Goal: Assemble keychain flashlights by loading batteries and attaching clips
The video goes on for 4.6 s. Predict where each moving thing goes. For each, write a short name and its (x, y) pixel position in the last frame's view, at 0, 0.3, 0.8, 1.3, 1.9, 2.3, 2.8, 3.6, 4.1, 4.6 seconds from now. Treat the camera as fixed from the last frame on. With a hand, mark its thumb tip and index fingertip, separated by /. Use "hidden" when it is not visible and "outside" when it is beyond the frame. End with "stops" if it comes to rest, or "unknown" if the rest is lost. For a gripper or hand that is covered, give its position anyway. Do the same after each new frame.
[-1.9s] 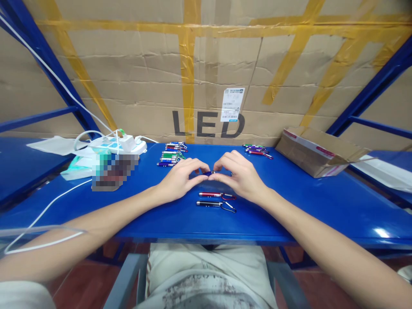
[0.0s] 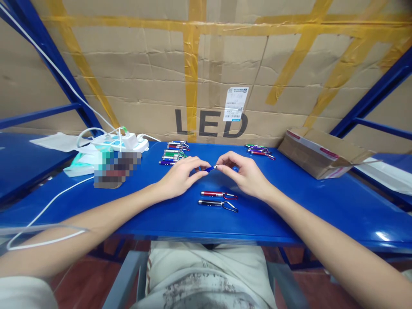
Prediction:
right hand: (218, 166)/(218, 167) (218, 167)/(218, 168) (216, 170)/(218, 173) (211, 172)/(216, 175) (215, 170)/(218, 174) (212, 172)/(216, 176) (214, 174)/(221, 177) (216, 171)/(217, 174) stops

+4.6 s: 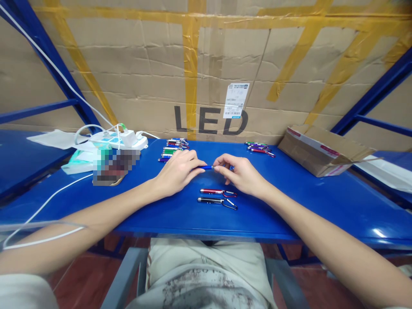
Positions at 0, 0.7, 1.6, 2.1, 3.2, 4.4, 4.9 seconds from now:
blue carabiner clip: hidden hidden hidden hidden (233, 161) (215, 164) (216, 165)
left hand: (204, 169)/(206, 165) (204, 168)/(206, 165) (205, 171)/(205, 167) (205, 168)/(207, 164) (205, 167)/(207, 164) (212, 166)/(210, 164) (212, 170)/(212, 167)
right hand: (214, 168)/(215, 170) (214, 166)/(216, 168) (212, 168)/(217, 174) (217, 159)/(219, 165) (230, 161)/(235, 160) (215, 171)/(213, 171) (215, 171)/(218, 178)

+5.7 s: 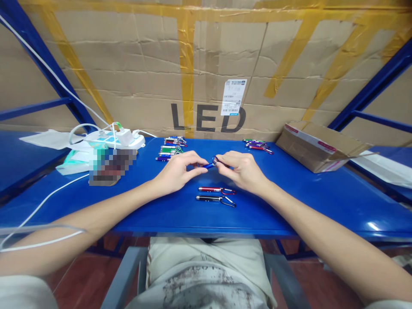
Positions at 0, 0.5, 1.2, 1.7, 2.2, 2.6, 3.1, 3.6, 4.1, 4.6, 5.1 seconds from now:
blue keychain flashlight: (208, 166) (205, 161) (203, 165) (208, 170) (209, 171) (210, 173) (210, 175) (209, 176) (208, 179) (211, 182) (212, 183)
blue carabiner clip: (216, 160) (217, 160) (218, 165) (221, 170) (222, 170) (223, 171) (223, 175) (224, 176) (224, 180) (226, 183) (226, 184)
left hand: (208, 170)/(209, 166) (205, 164)/(207, 161) (203, 167)/(204, 165) (202, 167)/(205, 166) (204, 166)/(205, 168) (205, 172)/(207, 172) (205, 175)/(209, 175) (205, 176)/(208, 175) (206, 179)/(207, 177) (205, 182)/(208, 180) (205, 181)/(208, 181)
right hand: (216, 163)/(213, 169) (216, 165)/(214, 171) (221, 163)/(213, 161) (223, 169)/(216, 167) (223, 171)/(219, 172) (224, 171)/(227, 177) (225, 175)/(223, 178) (226, 178)/(230, 179) (226, 182)/(231, 179) (229, 184)/(235, 183) (229, 184)/(234, 185)

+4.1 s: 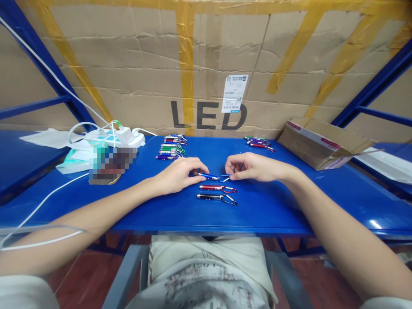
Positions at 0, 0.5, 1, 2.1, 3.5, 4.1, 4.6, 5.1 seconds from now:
black keychain flashlight: (210, 197) (210, 197) (210, 197) (210, 197) (210, 197) (205, 197) (206, 194) (227, 151)
left hand: (207, 177)/(208, 175) (206, 180)/(209, 179) (206, 179)/(209, 179) (206, 180)/(208, 180) (196, 147)/(198, 150) (180, 128)/(192, 141) (174, 125)/(192, 141) (179, 127)/(193, 142)
right hand: (227, 180)/(233, 177) (231, 182)/(236, 181) (231, 182)/(235, 183) (229, 182)/(233, 182) (228, 155)/(228, 156) (208, 198)/(209, 191) (206, 199)/(209, 197) (225, 146)/(222, 151)

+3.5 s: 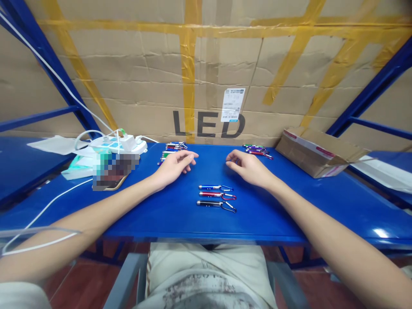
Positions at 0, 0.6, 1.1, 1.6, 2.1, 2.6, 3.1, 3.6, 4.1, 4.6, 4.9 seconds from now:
black keychain flashlight: (210, 203) (205, 203) (205, 200) (226, 158) (220, 169) (218, 172) (218, 171) (221, 168) stops
left hand: (197, 154)/(198, 157) (181, 137)/(193, 148) (176, 133)/(193, 148) (180, 135)/(194, 149) (174, 132)/(193, 146) (173, 133)/(194, 147) (174, 132)/(195, 148) (179, 135)/(201, 149) stops
right hand: (227, 162)/(227, 163) (207, 205)/(209, 198) (205, 206)/(208, 204) (224, 154)/(221, 158) (218, 171)/(215, 174) (216, 175)/(211, 176) (216, 174)/(211, 175) (218, 171)/(212, 173) stops

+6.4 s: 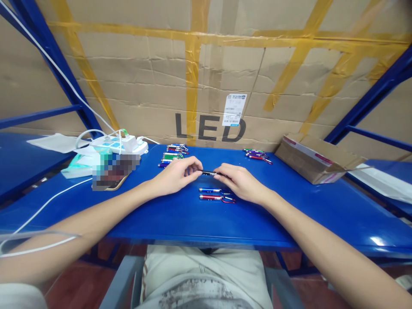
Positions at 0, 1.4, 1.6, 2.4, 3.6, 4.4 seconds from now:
black keychain flashlight: (209, 173) (171, 172) (170, 171) hidden (179, 173) (179, 173)
red keychain flashlight: (211, 197) (211, 197) (211, 197) (210, 200) (219, 172) (219, 171)
left hand: (203, 172)/(202, 171) (165, 172)/(166, 172) (163, 171)/(166, 172) (197, 167)/(196, 167) (181, 138)/(195, 151) (181, 140)/(197, 148)
right hand: (215, 176)/(212, 177) (216, 178)/(214, 182) (216, 179)/(214, 182) (210, 203)/(211, 201) (217, 176)/(214, 176) (218, 173)/(213, 174)

